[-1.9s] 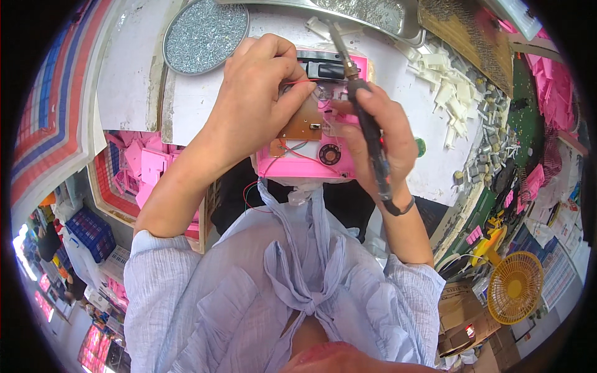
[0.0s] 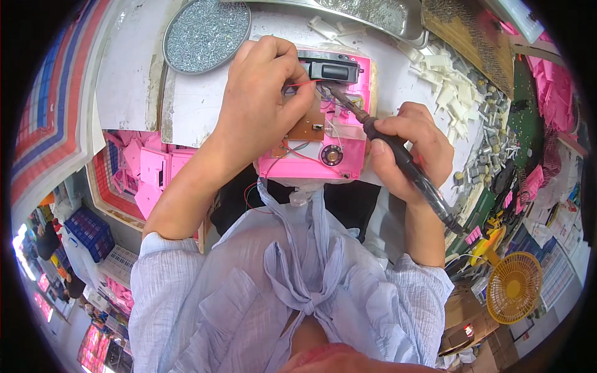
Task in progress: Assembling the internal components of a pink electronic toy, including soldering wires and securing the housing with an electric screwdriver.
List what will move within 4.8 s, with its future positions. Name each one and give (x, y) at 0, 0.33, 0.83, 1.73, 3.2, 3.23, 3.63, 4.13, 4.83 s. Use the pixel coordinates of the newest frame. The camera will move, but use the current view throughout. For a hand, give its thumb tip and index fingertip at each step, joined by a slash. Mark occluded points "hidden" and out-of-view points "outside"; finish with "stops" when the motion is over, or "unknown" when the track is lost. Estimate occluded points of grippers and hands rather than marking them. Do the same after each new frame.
black soldering iron: (392, 147) (403, 156) (429, 168) (371, 127) (411, 193) (412, 192) (416, 193) (404, 191) (402, 187)
left hand: (305, 86)/(297, 81) (307, 88)/(297, 82) (313, 117)/(315, 102) (331, 131)/(329, 125) (319, 142)/(321, 134) (319, 142)/(321, 135) (323, 144)/(323, 136) stops
right hand: (374, 140)/(382, 121) (388, 151)/(402, 136) (417, 162)/(434, 149) (353, 135)/(368, 103) (398, 192)/(403, 174) (399, 192)/(405, 174) (404, 193)/(410, 174) (385, 190)/(390, 173) (384, 186)/(387, 170)

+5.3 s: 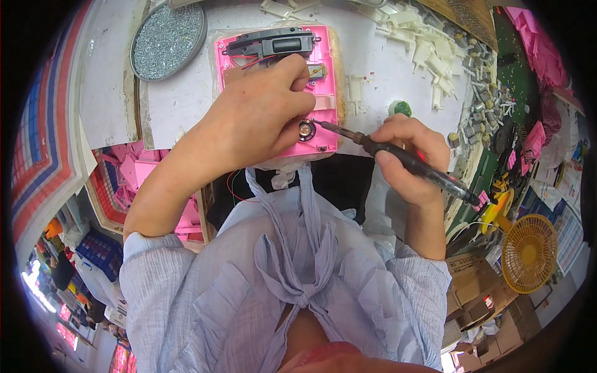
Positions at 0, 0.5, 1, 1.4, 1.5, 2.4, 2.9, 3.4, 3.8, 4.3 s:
black soldering iron: (394, 154) (389, 147) (465, 172) (527, 222) (531, 211) hidden hidden hidden hidden hidden
left hand: (291, 120)/(296, 110) (296, 120)/(297, 111) (291, 122)/(294, 111) (286, 117)/(291, 108) (282, 119)/(287, 108) (273, 132)/(294, 110) (294, 101)/(307, 70) (287, 80)/(300, 64) (287, 65)/(295, 38) (301, 41)/outside
right hand: (376, 154)/(375, 134) (367, 145)/(366, 127) (466, 174)/(474, 155) (530, 218)/(530, 218) (534, 199)/(532, 200) (321, 73)/(337, 71) (326, 72)/(334, 76) (428, 31)/(428, 19) (513, 56)/(520, 56) unknown

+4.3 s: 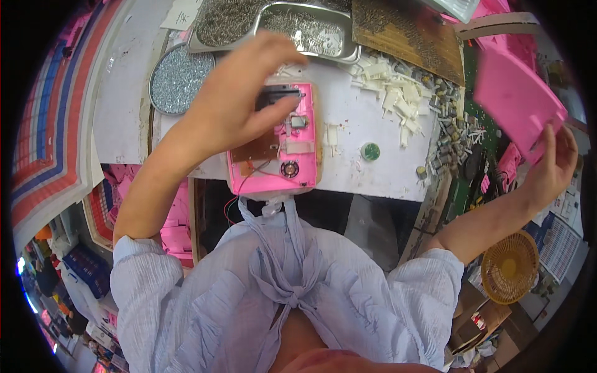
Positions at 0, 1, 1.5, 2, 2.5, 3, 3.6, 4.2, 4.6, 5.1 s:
pink plastic back cover: (518, 101) (274, 136) (272, 135) (274, 135) (271, 130) (271, 136) stops
left hand: (286, 100)/(303, 58) (250, 139)/(230, 95) (243, 147)/(225, 118) (249, 190)/(232, 136) (178, 97)/(176, 92) (166, 88)/(162, 85) (213, 110)/(206, 122) (245, 111)/(228, 108) (178, 93)/(173, 90) (220, 119)/(217, 114)
right hand: (550, 125)/(560, 122) (307, 166)/(323, 123) (298, 174)/(306, 124) (302, 164)/(292, 124) (254, 171)/(230, 143) (197, 66)/(204, 64) (311, 85)/(310, 78) (247, 64)/(247, 56) (193, 67)/(201, 63) (275, 88)/(279, 78)

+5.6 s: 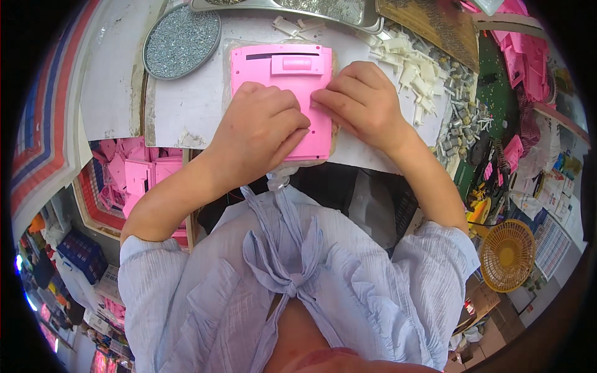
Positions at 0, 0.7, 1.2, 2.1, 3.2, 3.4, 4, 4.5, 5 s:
grey electric screwdriver: hidden hidden outside (464, 200) (448, 213) (443, 213) (431, 221) (438, 146) (442, 30)
left hand: (297, 134)/(300, 126) (262, 100)/(265, 85) (170, 47)/(166, 45) (297, 142)/(292, 134) (175, 30)/(166, 33) (180, 31)/(171, 36) (286, 123)/(281, 119) (286, 128)/(281, 125) (286, 131)/(283, 126)
right hand: (326, 106)/(324, 95) (430, 49)/(444, 33) unknown

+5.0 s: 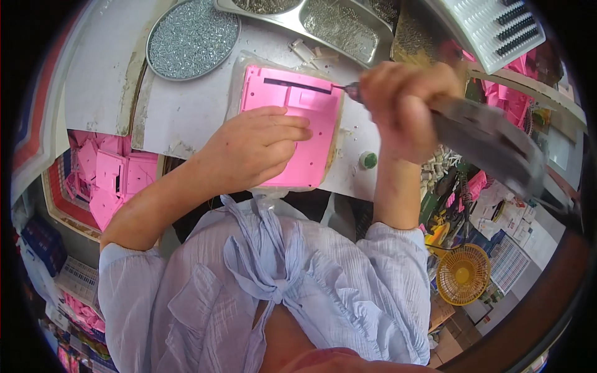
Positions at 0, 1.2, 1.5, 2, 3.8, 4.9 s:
grey electric screwdriver: (462, 129) (380, 156) (343, 69) (350, 41) (284, 232) (306, 285)
left hand: (284, 157)/(282, 152) (253, 126)/(248, 118) (203, 56)/(194, 45) (188, 42)/(179, 42) (206, 80)/(196, 72) (240, 189)/(238, 177)
right hand: (407, 115)/(411, 106) (374, 254)/(352, 145) (327, 77)/(328, 34) (258, 30)/(273, 35) (208, 214)/(231, 186) (274, 300)/(271, 251)

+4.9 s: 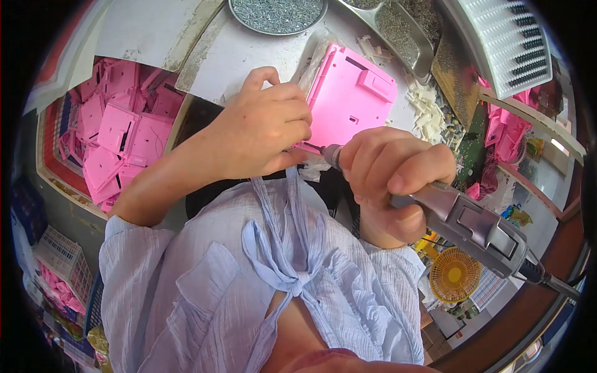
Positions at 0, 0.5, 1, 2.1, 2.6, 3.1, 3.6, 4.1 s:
pink toy housing with electronics: hidden hidden hidden hidden (333, 118) (95, 167) hidden hidden
pink plastic back cover: (349, 101) (349, 101) (349, 101) (349, 101) (336, 112) (94, 164) hidden hidden
grey electric screwdriver: (438, 207) (438, 209) (386, 230) (471, 157) (476, 201) (503, 170) (505, 168) (511, 182)
left hand: (294, 152)/(301, 139) (295, 162)/(324, 131) (286, 157)/(328, 122) (347, 132)/(366, 121) (359, 89)/(372, 62) (94, 171)/(98, 170) unknown
right hand: (397, 233)/(401, 184) (397, 237)/(401, 189) (312, 212)/(328, 181) (452, 133)/(445, 132) (472, 199)/(465, 172) (504, 167)/(500, 150) (501, 164)/(497, 138) (503, 186)/(515, 156)

